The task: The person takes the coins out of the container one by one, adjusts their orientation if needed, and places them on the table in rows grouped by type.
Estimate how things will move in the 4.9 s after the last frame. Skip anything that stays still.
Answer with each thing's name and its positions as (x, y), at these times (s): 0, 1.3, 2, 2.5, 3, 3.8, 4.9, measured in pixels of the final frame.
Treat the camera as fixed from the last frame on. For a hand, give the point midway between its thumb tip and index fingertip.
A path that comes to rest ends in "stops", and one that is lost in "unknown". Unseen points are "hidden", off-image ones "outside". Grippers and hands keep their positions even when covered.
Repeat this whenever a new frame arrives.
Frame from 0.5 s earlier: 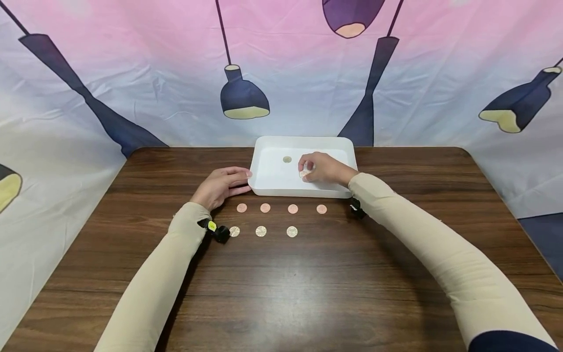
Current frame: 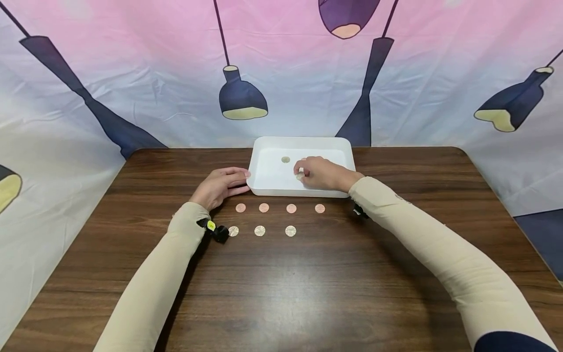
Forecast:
gold coin: (301, 170) (322, 221) (320, 227) (322, 229) stops
right hand: (291, 176) (314, 223) (314, 231) (316, 232) (313, 232) (300, 159) (298, 162)

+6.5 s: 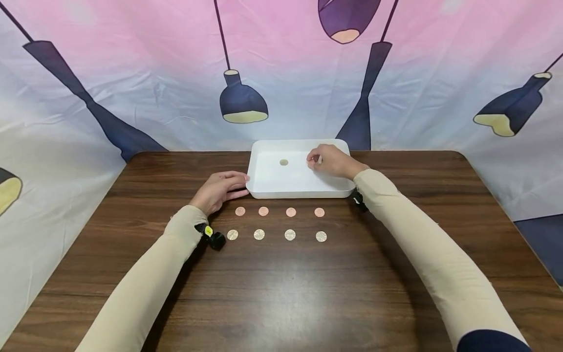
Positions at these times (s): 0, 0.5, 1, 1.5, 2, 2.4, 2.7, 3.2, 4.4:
copper coin: (312, 161) (332, 170) (344, 197) (349, 210) stops
right hand: (303, 164) (324, 172) (339, 199) (343, 213) (344, 212) (342, 208) (325, 193) (288, 168) (277, 164)

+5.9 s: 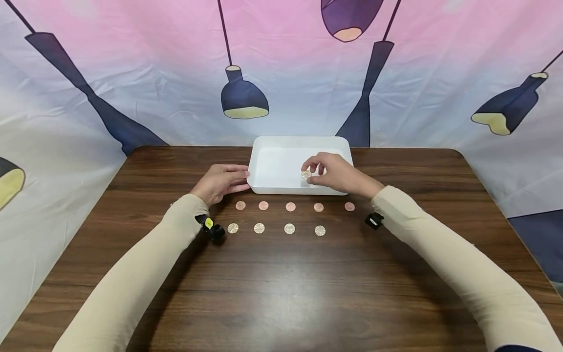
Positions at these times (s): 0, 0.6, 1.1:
gold coin: (306, 175) (347, 213) (354, 229)
right hand: (299, 177) (340, 215) (348, 232)

